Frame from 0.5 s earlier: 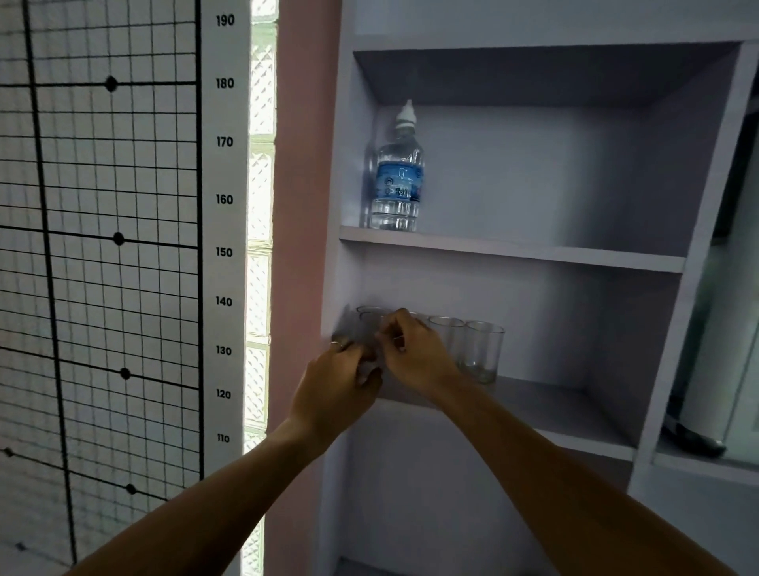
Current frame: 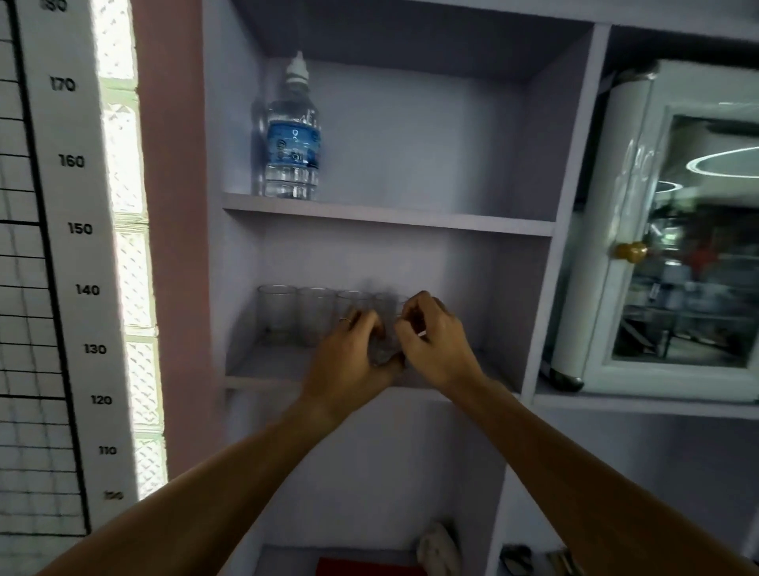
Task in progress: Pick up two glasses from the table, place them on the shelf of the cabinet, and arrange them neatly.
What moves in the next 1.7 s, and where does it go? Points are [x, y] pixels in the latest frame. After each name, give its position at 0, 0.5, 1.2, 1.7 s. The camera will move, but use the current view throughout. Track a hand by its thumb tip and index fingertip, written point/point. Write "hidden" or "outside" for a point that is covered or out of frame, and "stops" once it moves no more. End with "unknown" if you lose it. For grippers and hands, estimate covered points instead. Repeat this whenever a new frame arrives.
clear drinking glass: [385, 338] [438, 331] [424, 327] [407, 325]
left hand: [407, 357]/[381, 344] [440, 345]/[423, 338] [427, 355]/[419, 342] [368, 343]/[349, 290]
right hand: [401, 323]/[403, 321] [449, 329]/[451, 310] [438, 324]/[436, 297] [386, 338]/[395, 293]

